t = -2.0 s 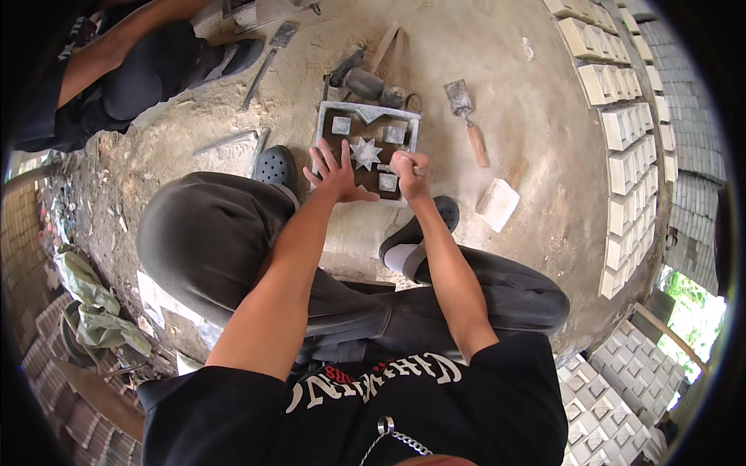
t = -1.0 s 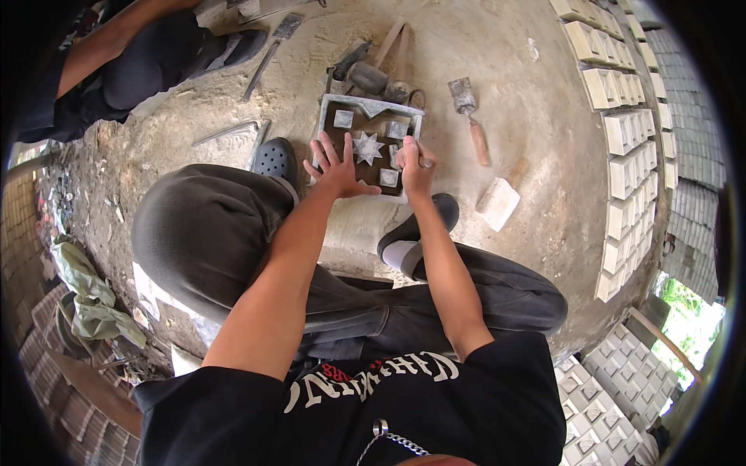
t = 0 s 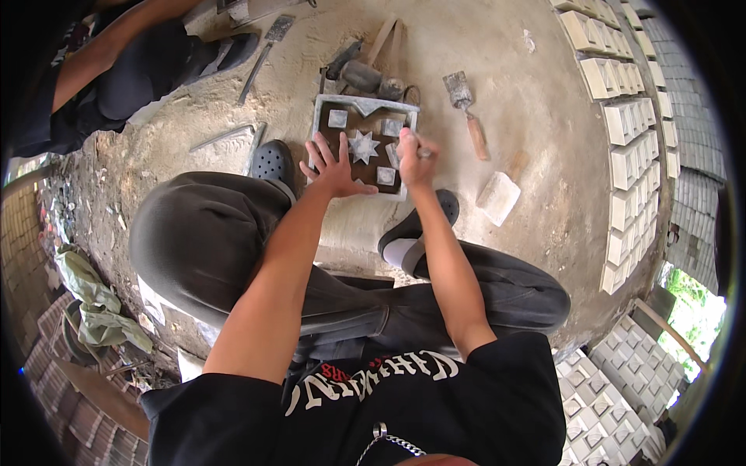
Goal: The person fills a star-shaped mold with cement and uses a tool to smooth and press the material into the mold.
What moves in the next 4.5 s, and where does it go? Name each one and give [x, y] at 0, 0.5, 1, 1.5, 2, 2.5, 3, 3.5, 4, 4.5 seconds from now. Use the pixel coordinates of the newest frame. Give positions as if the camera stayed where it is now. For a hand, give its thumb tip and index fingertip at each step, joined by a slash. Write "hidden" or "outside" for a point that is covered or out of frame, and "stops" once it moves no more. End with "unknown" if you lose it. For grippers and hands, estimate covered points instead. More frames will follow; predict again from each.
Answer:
metal tamping tool with green neck and wooden handle: [408, 153] [408, 146] [419, 152] [391, 182] [387, 182] [389, 171] [388, 178] [388, 177] [383, 173] [387, 179]
left hand: [377, 193]/[341, 133] [377, 196]/[341, 135] [361, 188]/[347, 131] [349, 195]/[364, 143] unknown
right hand: [403, 132]/[402, 150] [408, 125]/[407, 147] [430, 122]/[427, 147] [392, 162]/[388, 185] [383, 164]/[381, 180] [389, 153]/[387, 173] [383, 157]/[383, 176] stops

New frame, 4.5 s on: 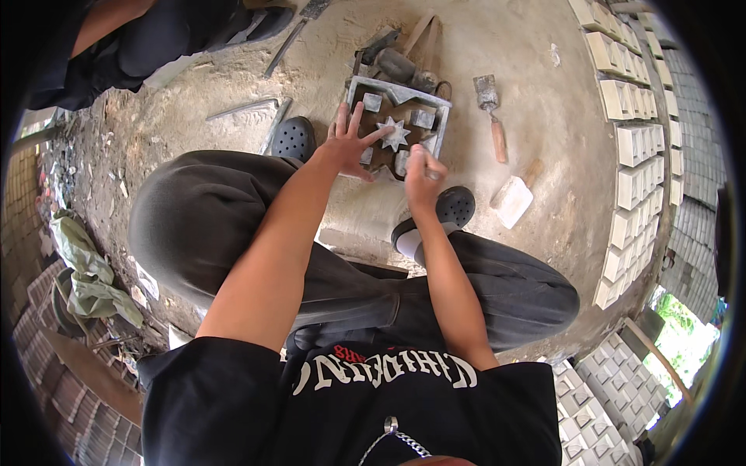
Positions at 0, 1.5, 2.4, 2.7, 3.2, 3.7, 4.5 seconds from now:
left hand: [369, 180]/[391, 128] [368, 180]/[391, 129] [366, 181]/[390, 128] [367, 179]/[389, 126] [368, 179]/[389, 127] [368, 180]/[390, 127] [365, 179]/[378, 118]

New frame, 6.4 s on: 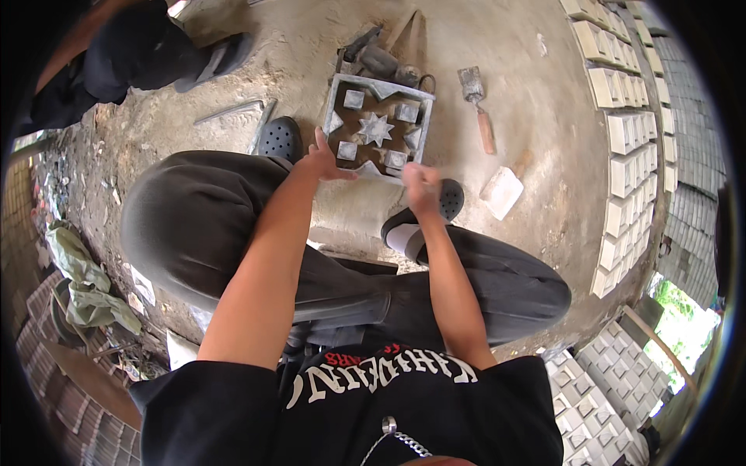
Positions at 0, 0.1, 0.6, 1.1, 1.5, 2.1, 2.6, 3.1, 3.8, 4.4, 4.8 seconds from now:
metal tamping tool with green neck and wooden handle: [410, 171] [408, 166] [396, 159] [400, 162] [395, 153] [423, 146] [414, 151] [408, 148] [413, 143] [413, 147] [426, 144]
right hand: [408, 166]/[410, 180] [408, 154]/[411, 176] [404, 139]/[397, 160] [403, 140]/[399, 157] [403, 136]/[401, 155] [446, 131]/[444, 153] [425, 136]/[424, 153] [417, 138]/[417, 154] [411, 124]/[414, 141] [419, 131]/[416, 148] [452, 117]/[451, 144]

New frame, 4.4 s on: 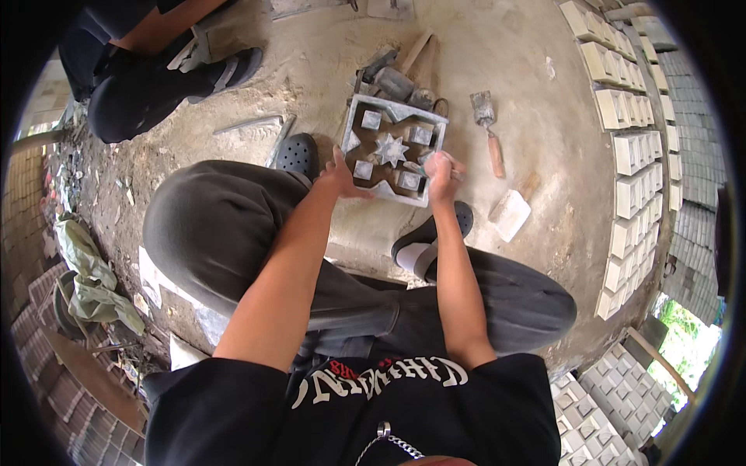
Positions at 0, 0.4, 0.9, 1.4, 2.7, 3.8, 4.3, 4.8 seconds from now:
metal tamping tool with green neck and wooden handle: [429, 169] [441, 166] [405, 180] [403, 169] [392, 184] [390, 177] [390, 178] [405, 171]
left hand: [368, 199]/[335, 148] [369, 196]/[336, 148] [356, 192]/[348, 131] [339, 182]/[352, 134] stops
right hand: [435, 154]/[432, 170] [466, 141]/[465, 166] [409, 158]/[401, 169] [403, 149]/[398, 164] [385, 174]/[387, 183] [392, 157]/[395, 175] [393, 165]/[398, 182] [422, 148]/[426, 171]

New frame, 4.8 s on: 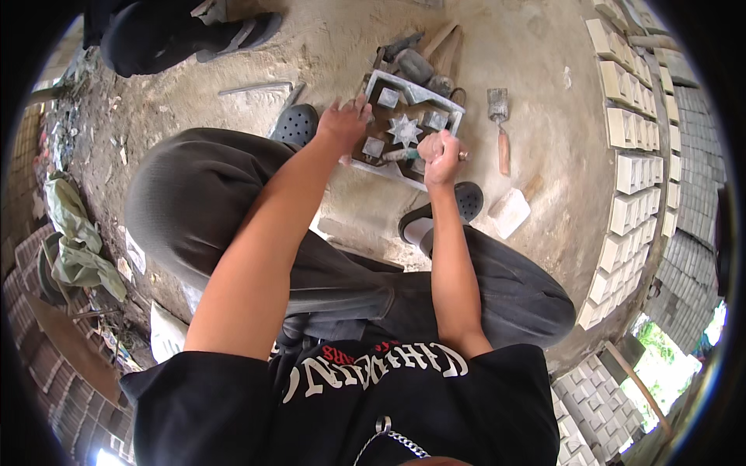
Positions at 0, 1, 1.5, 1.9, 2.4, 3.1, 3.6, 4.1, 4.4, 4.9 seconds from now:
metal tamping tool with green neck and wooden handle: [418, 154] [394, 162] [381, 164] [386, 156] [393, 162] [384, 160] [382, 161] [389, 151] [380, 141] [382, 139]
right hand: [439, 133]/[440, 157] [404, 142]/[395, 159] [378, 148]/[375, 157] [384, 144]/[379, 157] [393, 142]/[391, 161] [387, 142]/[383, 157] [376, 148]/[376, 157] [410, 132]/[405, 153] [373, 117]/[381, 138] [385, 124]/[389, 144]

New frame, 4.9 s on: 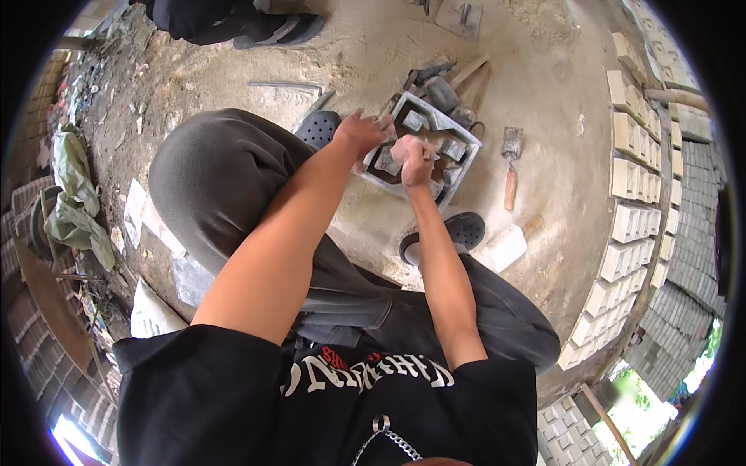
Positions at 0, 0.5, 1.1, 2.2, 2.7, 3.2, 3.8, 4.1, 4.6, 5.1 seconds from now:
metal tamping tool with green neck and wooden handle: [404, 158] [399, 159] [378, 147] [403, 160] [442, 151] [431, 149] [413, 158] [413, 155] [419, 154] [411, 157]
left hand: [355, 170]/[393, 130] [353, 167]/[392, 128] [352, 170]/[390, 130] [355, 169]/[396, 129] [369, 179]/[391, 126] [392, 173]/[365, 137] [395, 174]/[367, 136] [392, 176]/[369, 139] [399, 174]/[369, 138] [399, 175]/[372, 140]
right hand: [410, 144]/[410, 164] [392, 135]/[390, 157] [378, 130]/[380, 149] [408, 145]/[405, 163] [490, 132]/[469, 157] [438, 132]/[439, 156] [413, 148]/[414, 160] [405, 150]/[410, 160] [433, 151]/[431, 168] [415, 150]/[417, 164]

